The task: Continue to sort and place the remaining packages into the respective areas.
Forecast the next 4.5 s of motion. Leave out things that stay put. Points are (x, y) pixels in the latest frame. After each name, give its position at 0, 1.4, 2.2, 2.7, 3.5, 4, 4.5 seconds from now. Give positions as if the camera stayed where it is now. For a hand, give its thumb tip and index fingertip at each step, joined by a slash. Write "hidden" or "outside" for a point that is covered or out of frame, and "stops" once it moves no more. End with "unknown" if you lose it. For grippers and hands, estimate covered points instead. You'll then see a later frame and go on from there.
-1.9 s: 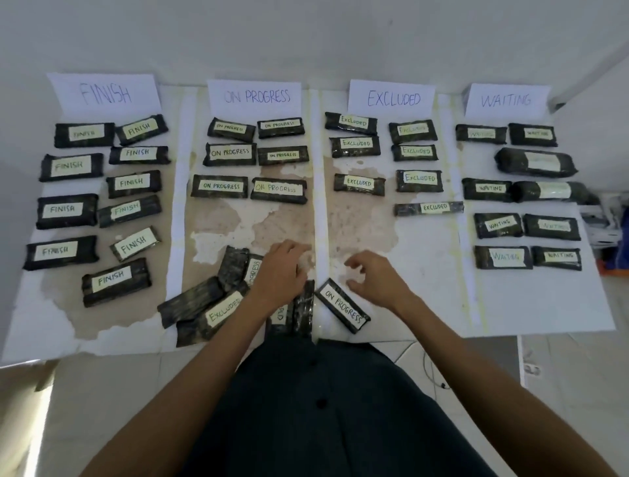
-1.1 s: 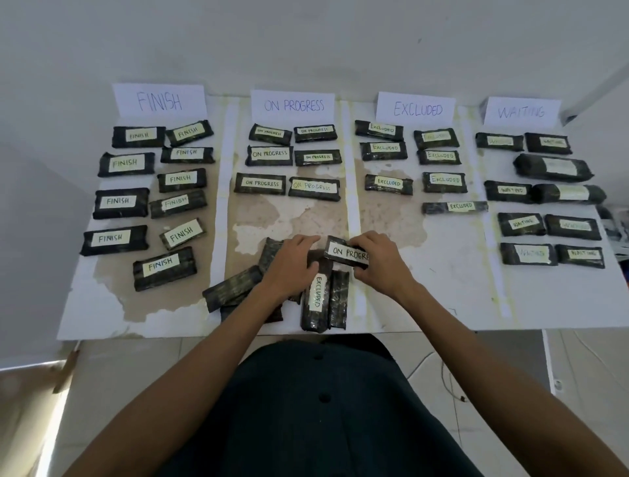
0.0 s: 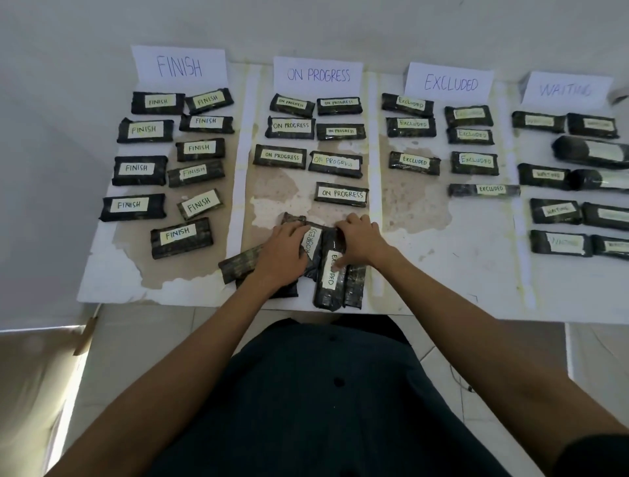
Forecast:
large rounded black EXCLUDED package: (332, 269) (328, 231) (472, 220) (483, 222) stops
slim black ON PROGRESS package: (355, 283) (355, 283) (355, 283) (355, 283) (373, 262) (379, 255) (314, 202)
left hand: (302, 252)/(306, 224) (317, 203)/(308, 194) (429, 224)/(428, 202) (409, 237)/(419, 220) (357, 266)/(362, 246) (360, 253)/(368, 242) (293, 217)/(281, 193)
right hand: (331, 269)/(338, 225) (319, 219)/(331, 197) (486, 235)/(479, 209) (468, 237)/(467, 206) (405, 256)/(390, 248) (399, 267)/(389, 245) (331, 215)/(325, 195)

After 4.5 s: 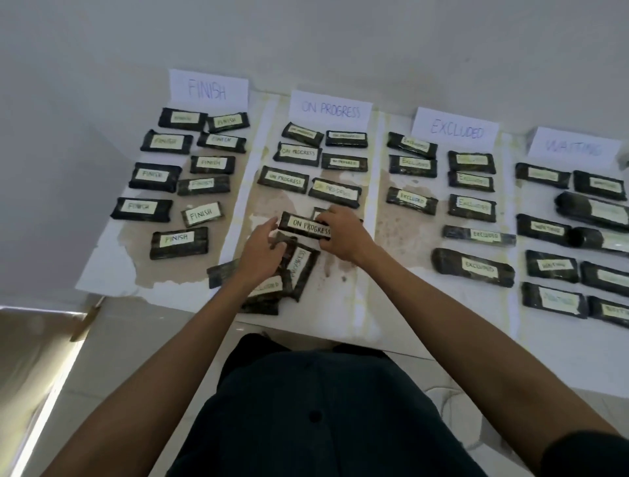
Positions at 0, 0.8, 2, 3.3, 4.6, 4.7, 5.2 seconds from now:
slim black ON PROGRESS package: (307, 226) (278, 207) stops
wide black ON PROGRESS package: (298, 268) (298, 268) (333, 247) hidden (330, 248) stops
black ON PROGRESS package: (283, 246) (283, 246) (283, 246) (299, 232) (276, 235) stops
black package with faint EXCLUDED label: (228, 272) (228, 272) (228, 272) (228, 272) (231, 237) (234, 233) (335, 228)
left hand: (283, 238)/(276, 214) (268, 246)/(273, 219) (310, 261)/(308, 237) (291, 231)/(282, 213) (215, 239)/(224, 226) (228, 239)/(229, 224) (318, 239)/(311, 219)
right hand: (321, 241)/(318, 221) (294, 233)/(294, 215) (344, 250)/(355, 240) (298, 248)/(310, 223) (239, 240)/(243, 208) (242, 234)/(254, 210) (343, 251)/(346, 224)

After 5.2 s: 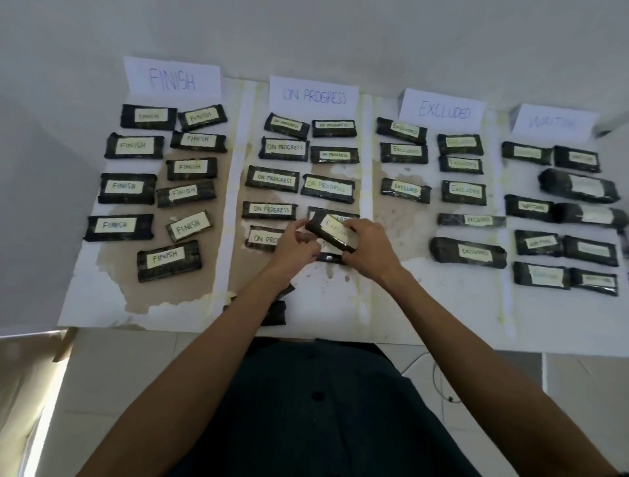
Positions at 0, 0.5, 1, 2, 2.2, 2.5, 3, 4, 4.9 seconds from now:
black package with faint EXCLUDED label: (334, 231) (393, 219) stops
black EXCLUDED package: (283, 290) (283, 290) (283, 290) (331, 267) (379, 263) (402, 270) stops
black WAITING package: (258, 314) (258, 314) (258, 314) (258, 314) (258, 314) (258, 314) (258, 314) (269, 295) (413, 296)
left hand: (319, 245)/(308, 223) (378, 232)/(372, 208) (330, 254)/(333, 229) (314, 281)/(314, 252) (357, 272)/(359, 243) (380, 273)/(386, 251) (321, 298)/(332, 279) (253, 302)/(268, 281) (397, 295)/(406, 274)
right hand: (344, 255)/(344, 225) (410, 232)/(400, 211) (360, 254)/(349, 230) (347, 282)/(338, 251) (393, 279)/(386, 249) (414, 286)/(408, 257) (354, 290)/(346, 261) (294, 299)/(281, 265) (422, 310)/(417, 280)

